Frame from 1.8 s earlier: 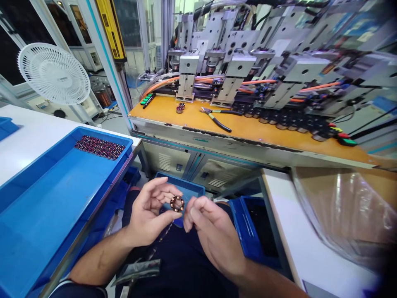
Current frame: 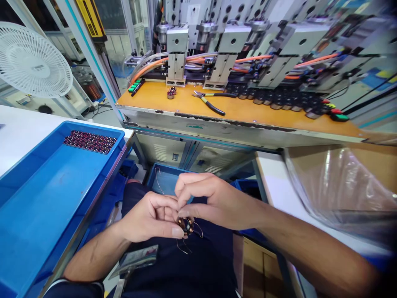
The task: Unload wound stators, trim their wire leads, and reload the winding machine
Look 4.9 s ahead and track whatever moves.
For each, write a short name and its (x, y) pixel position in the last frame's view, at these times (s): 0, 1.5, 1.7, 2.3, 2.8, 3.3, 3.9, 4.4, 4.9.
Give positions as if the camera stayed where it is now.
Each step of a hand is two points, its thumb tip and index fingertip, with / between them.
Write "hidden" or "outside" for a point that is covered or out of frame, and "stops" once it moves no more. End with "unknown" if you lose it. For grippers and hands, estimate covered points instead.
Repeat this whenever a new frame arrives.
copper-wound stator: (185, 224) (173, 215) (170, 214) (172, 215) (179, 211) (177, 205) (176, 196) (180, 207) (179, 202)
left hand: (183, 236)/(187, 221) (174, 236)/(179, 207) (171, 235)/(177, 210) (168, 230)/(180, 209) (179, 226)/(183, 202) (165, 235)/(161, 215) (169, 225)/(173, 195) (174, 215)/(185, 204) (167, 195)/(186, 197)
right hand: (176, 213)/(178, 217) (183, 213)/(190, 227) (193, 225)/(190, 220) (186, 217)/(180, 215) (193, 212)/(187, 215) (192, 201)/(187, 205) (191, 199)/(188, 200) (191, 208)/(188, 211) (195, 197)/(190, 202)

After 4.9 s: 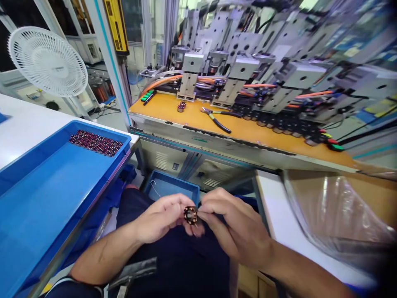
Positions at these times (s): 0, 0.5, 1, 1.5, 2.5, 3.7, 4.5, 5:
copper-wound stator: (190, 215) (189, 205) (186, 200) (191, 198) (186, 200) (168, 186) (177, 192) (177, 192)
yellow-and-black wire cutters: (216, 118) (216, 118) (216, 118) (216, 118) (216, 118) (215, 116) (198, 227) (195, 223)
left hand: (180, 206)/(195, 210) (189, 221)/(172, 206) (185, 213)/(180, 199) (173, 184)/(179, 185) (188, 209)/(191, 199) (167, 195)/(174, 189) (175, 201)/(184, 194) (174, 202)/(183, 195)
right hand: (207, 211)/(202, 216) (207, 200)/(204, 210) (192, 206)/(197, 218) (189, 207)/(190, 196) (206, 203)/(207, 211) (210, 117)/(215, 117) (201, 248)/(191, 212) (196, 239)/(184, 223)

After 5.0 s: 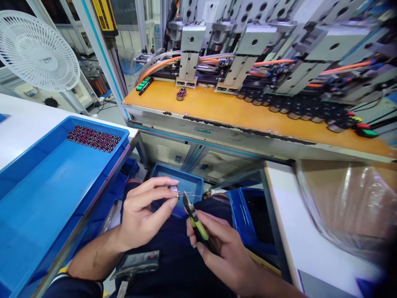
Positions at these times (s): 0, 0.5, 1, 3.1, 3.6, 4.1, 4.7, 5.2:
copper-wound stator: (174, 192) (175, 199) (175, 200) (67, 180) (61, 144) stops
red-wound stator: (181, 96) (181, 96) (181, 96) (181, 96) (181, 96) (181, 96) (177, 95) (161, 107)
yellow-and-black wire cutters: (196, 222) (209, 222) (208, 240) hidden hidden (216, 98) (212, 98) (220, 95)
left hand: (171, 203)/(180, 196) (171, 209)/(169, 202) (171, 208)/(178, 198) (82, 178)/(80, 174) (67, 141)/(63, 141) (64, 137)/(59, 137) (183, 86)/(178, 85) (170, 108)/(157, 95)
right hand: (196, 240)/(183, 224) (208, 238)/(195, 211) (219, 267)/(207, 225) unknown

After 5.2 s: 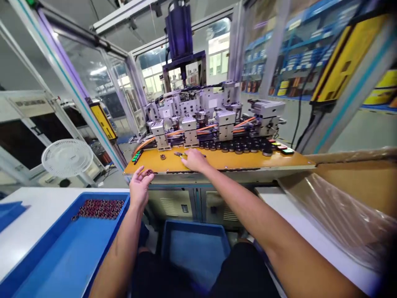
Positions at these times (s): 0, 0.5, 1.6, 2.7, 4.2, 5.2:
red-wound stator: (148, 173) (163, 234) (171, 258) (177, 262) (178, 274) (173, 285)
left hand: (152, 174)/(144, 167) (164, 245)/(146, 223) (168, 273)/(150, 235) (176, 272)/(174, 248) (172, 286)/(174, 261) outside/(171, 271)
right hand: (179, 156)/(181, 152) (179, 251)/(174, 255) (174, 255)/(179, 266) (178, 254)/(189, 269) (176, 261)/(180, 273) (187, 290)/outside

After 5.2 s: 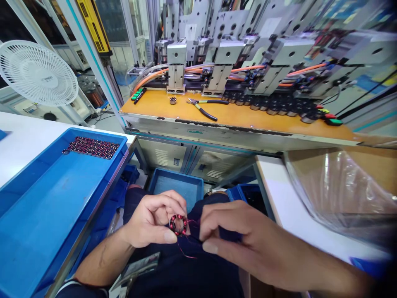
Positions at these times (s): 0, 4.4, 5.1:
red-wound stator: (179, 224) (182, 204) (181, 200)
left hand: (177, 246)/(184, 217) (166, 197)/(182, 196) (182, 217)/(166, 193)
right hand: (200, 236)/(203, 243) (190, 202)/(189, 203) (195, 198)/(193, 203)

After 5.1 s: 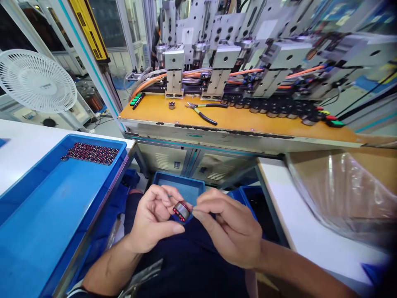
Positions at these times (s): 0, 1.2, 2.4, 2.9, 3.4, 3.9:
red-wound stator: (182, 212) (180, 203) (183, 206) (184, 207) (180, 209) (165, 194)
left hand: (184, 231)/(167, 204) (185, 221)/(177, 207) (185, 216)/(188, 202) (187, 217)/(189, 205) (180, 217)/(188, 207) (165, 205)/(171, 200)
right hand: (197, 209)/(195, 216) (181, 212)/(185, 218) (195, 215)/(191, 216) (197, 210)/(196, 216) (199, 217)/(189, 216) (200, 99)/(203, 101)

